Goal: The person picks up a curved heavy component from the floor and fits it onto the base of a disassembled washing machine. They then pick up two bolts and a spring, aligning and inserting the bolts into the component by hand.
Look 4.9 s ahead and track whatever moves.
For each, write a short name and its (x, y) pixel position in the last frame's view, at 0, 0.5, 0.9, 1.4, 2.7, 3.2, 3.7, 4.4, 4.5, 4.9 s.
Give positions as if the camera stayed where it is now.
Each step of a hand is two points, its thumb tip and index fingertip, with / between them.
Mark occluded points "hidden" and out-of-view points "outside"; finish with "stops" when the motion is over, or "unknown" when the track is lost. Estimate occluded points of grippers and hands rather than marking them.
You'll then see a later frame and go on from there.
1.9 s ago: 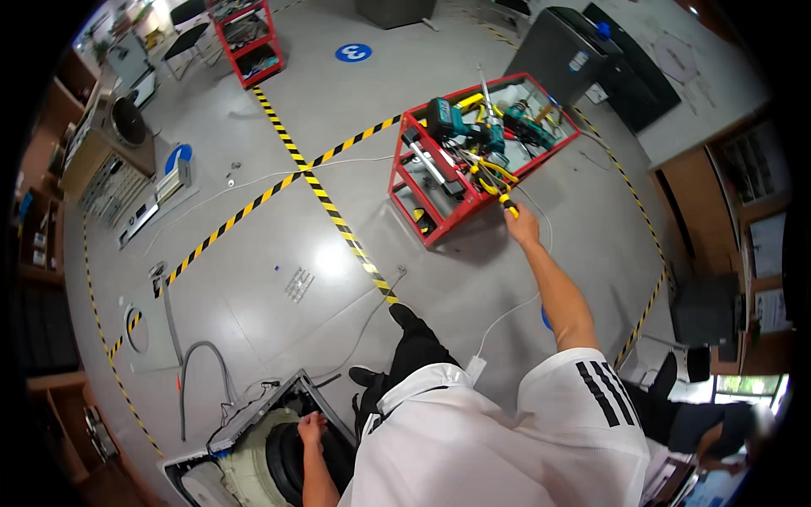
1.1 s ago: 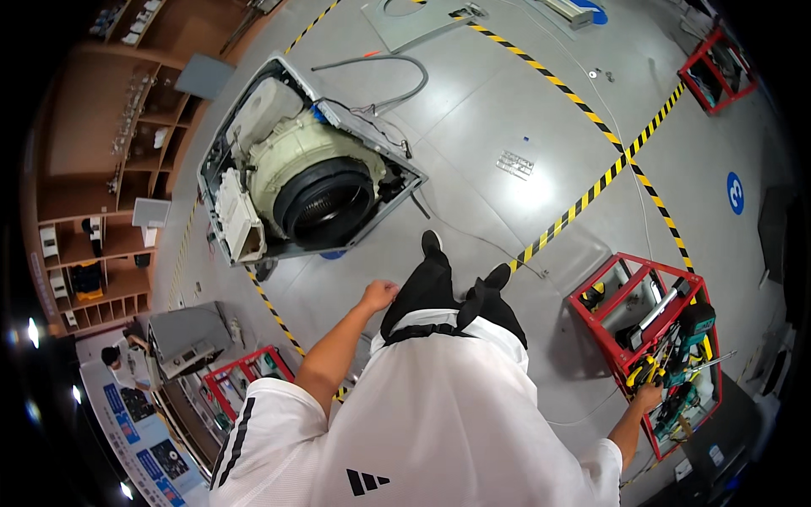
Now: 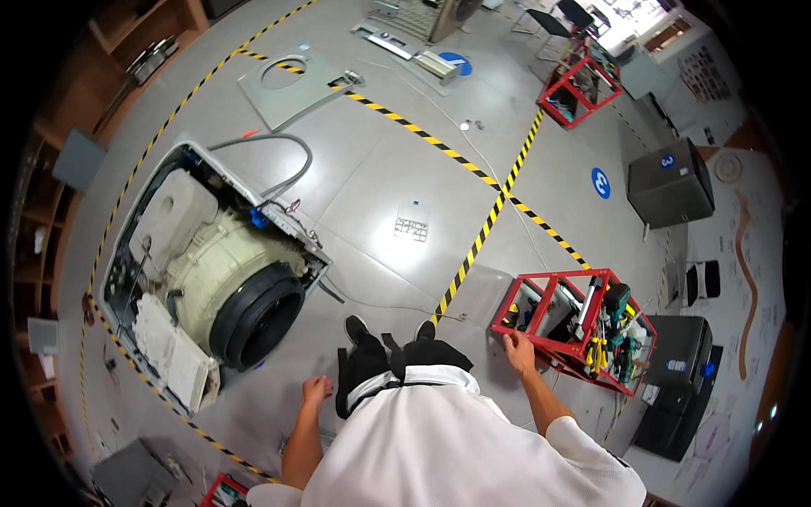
left hand: (325, 375)/(329, 379) (314, 368)/(317, 370) (341, 367)/(344, 370) (379, 366)/(381, 369) (431, 393)/(432, 390) (455, 391)/(456, 385) (437, 422)/(438, 417) (435, 428)/(434, 427) (434, 432)/(431, 432) (367, 454)/(369, 452)
right hand: (513, 339)/(513, 338) (501, 334)/(496, 333) (501, 267)/(497, 267) (473, 226)/(468, 230) (301, 230)/(282, 204) (303, 214)/(280, 190) (308, 221)/(284, 191) (313, 235)/(289, 204) (311, 245)/(286, 210) (296, 255)/(279, 226)

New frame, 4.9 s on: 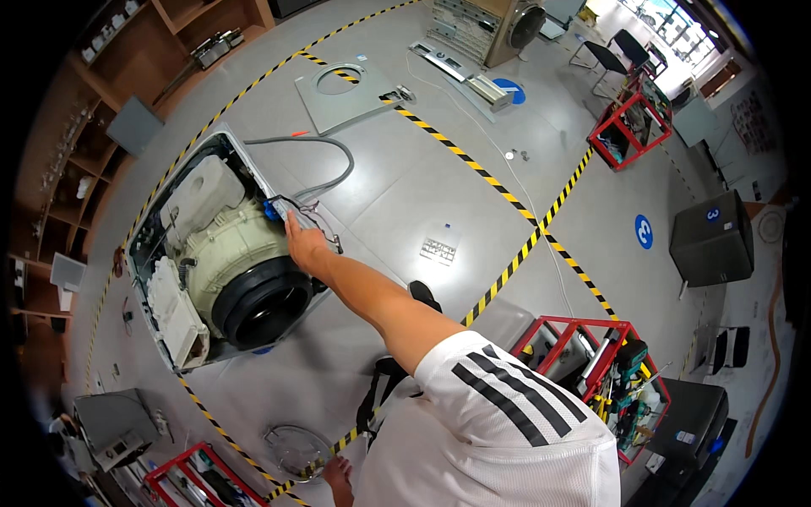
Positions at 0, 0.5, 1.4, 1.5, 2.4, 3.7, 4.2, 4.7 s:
left hand: (334, 457)/(337, 455) (369, 448)/(371, 446) (406, 441)/(410, 436) (424, 440)/(427, 435) (368, 463)/(373, 460) (182, 441)/(187, 441) (169, 442)/(175, 443) (160, 385)/(166, 388)
right hand: (303, 249)/(292, 220) (315, 246)/(297, 215) (332, 209)/(304, 188) (334, 206)/(306, 186) (339, 231)/(317, 197) (217, 402)/(229, 396) (163, 341)/(170, 338) (153, 326)/(159, 319)

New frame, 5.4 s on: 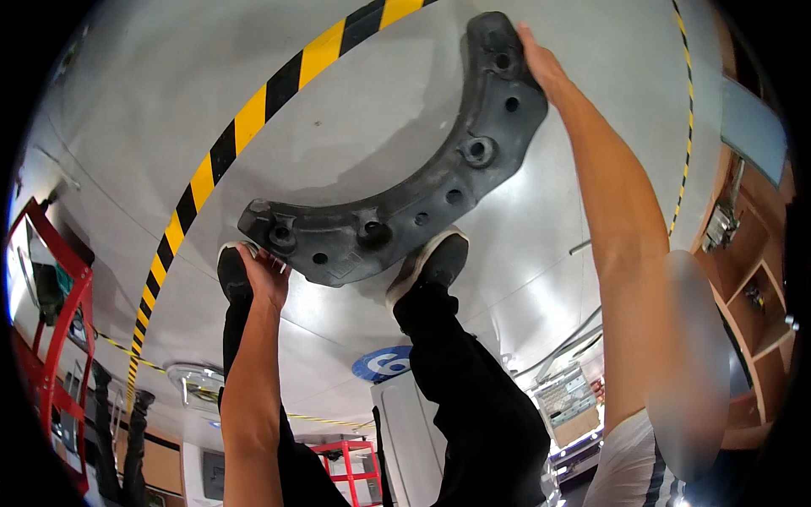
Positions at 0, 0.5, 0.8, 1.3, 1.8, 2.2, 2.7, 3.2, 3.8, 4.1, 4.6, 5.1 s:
curved dark gray counterweight: (435, 193) (431, 200) (432, 199) (444, 229) (460, 243) (458, 246) (451, 249) (450, 250) (447, 251) (467, 306) (499, 433) (369, 478)
left hand: (238, 241)/(270, 234) (243, 239)/(261, 227) (226, 233)/(258, 212) (233, 283)/(264, 257) (267, 182)/(283, 222) (276, 223)/(275, 245) (324, 297)/(321, 290) (325, 303)/(301, 303) (299, 289)/(277, 292) (246, 374)/(219, 353) outside (521, 493)/(515, 498)
right hand: (523, 25)/(520, 48) (523, 43)/(520, 64) (493, 12)/(504, 33) (583, 90)/(572, 101) (599, 229)/(593, 226) (603, 231)/(595, 222) (585, 274)/(575, 265) (543, 290)/(541, 295) (524, 302)/(526, 306) (526, 363)/(520, 359) (485, 478)/(475, 466) (283, 501)/(267, 498)

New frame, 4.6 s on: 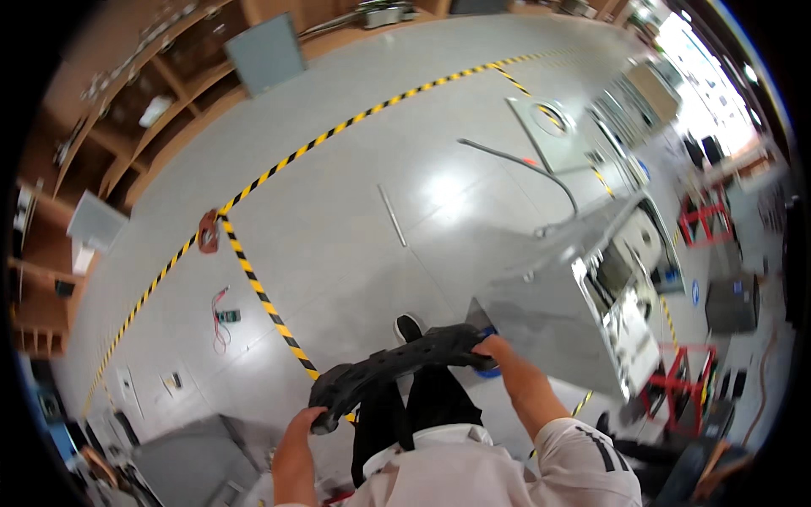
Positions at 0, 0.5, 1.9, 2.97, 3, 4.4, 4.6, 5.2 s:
curved dark gray counterweight: (395, 361) (428, 416) (562, 464) (610, 393) (610, 391) (572, 367) stops
left hand: (325, 408)/(324, 414) (359, 380)/(353, 384) (571, 421)/(565, 411) (580, 417)/(569, 421) (580, 416)/(569, 421) (543, 402)/(539, 406) (545, 401)/(537, 403) (553, 392)/(549, 392)
right hand: (474, 353)/(484, 350) (469, 466)/(465, 472) outside (644, 397)/(646, 399) (645, 393)/(647, 396) (604, 349)/(606, 351) (605, 347)/(605, 335) (610, 337)/(607, 335)

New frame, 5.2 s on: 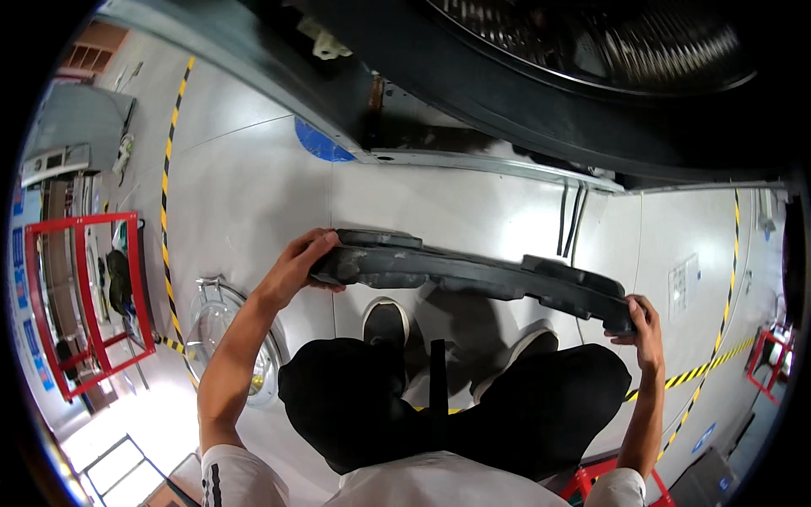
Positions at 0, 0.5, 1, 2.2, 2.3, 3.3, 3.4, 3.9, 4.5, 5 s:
curved dark gray counterweight: (471, 275) (470, 273) (491, 275) (478, 269) (477, 273) (488, 273) (487, 273) (482, 273) (492, 277) (482, 277)
left hand: (333, 239)/(343, 246) (357, 279)/(344, 233) (383, 276)/(369, 229) (322, 233)/(353, 220) (315, 227)/(359, 224) (337, 245)/(362, 243) (345, 244)/(368, 244) (346, 260)/(381, 238) (378, 274)/(371, 249) (364, 276)/(369, 250)
right hand: (635, 300)/(625, 300) (627, 309)/(638, 287) (653, 288)/(644, 286) (624, 267)/(604, 249) (621, 269)/(601, 251) (613, 270)/(592, 254) (615, 272)/(594, 254) (598, 272)/(585, 253) (593, 274)/(582, 255) (589, 270)/(582, 256)

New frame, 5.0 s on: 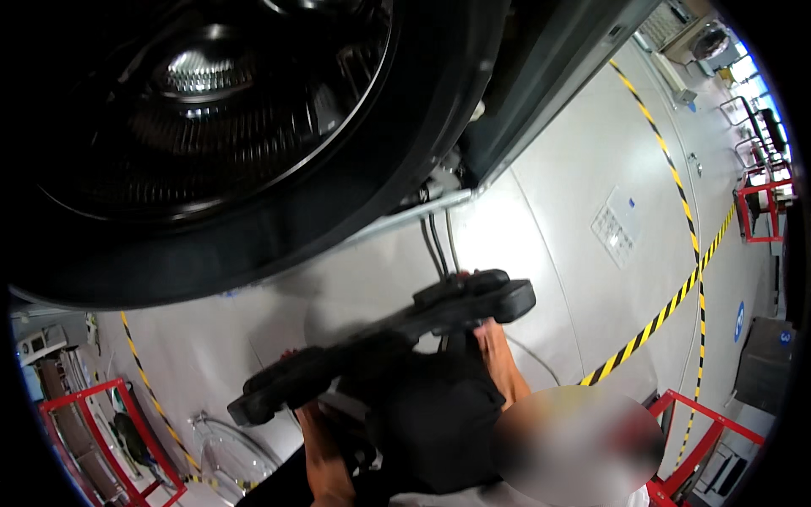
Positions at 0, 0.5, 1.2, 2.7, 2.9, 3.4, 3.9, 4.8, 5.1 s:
curved dark gray counterweight: (380, 340) (362, 305) (327, 267) (336, 234) (339, 233) (362, 211) (357, 209) (355, 212) (353, 215)
left hand: (289, 377)/(286, 354) (225, 372)/(234, 343) (205, 309)/(213, 285) (213, 284)/(216, 256) (213, 285)/(211, 260) (207, 287)/(213, 257) (209, 287)/(223, 257) (206, 286)/(212, 257) (204, 286)/(211, 256)
right hand: (489, 279)/(475, 269) (511, 205)/(480, 196) (532, 163)/(512, 163) (532, 129)/(503, 127) (530, 126)/(502, 123) (547, 107)/(522, 113) (541, 94)/(522, 105) (540, 90)/(522, 95) (537, 85)/(518, 90)

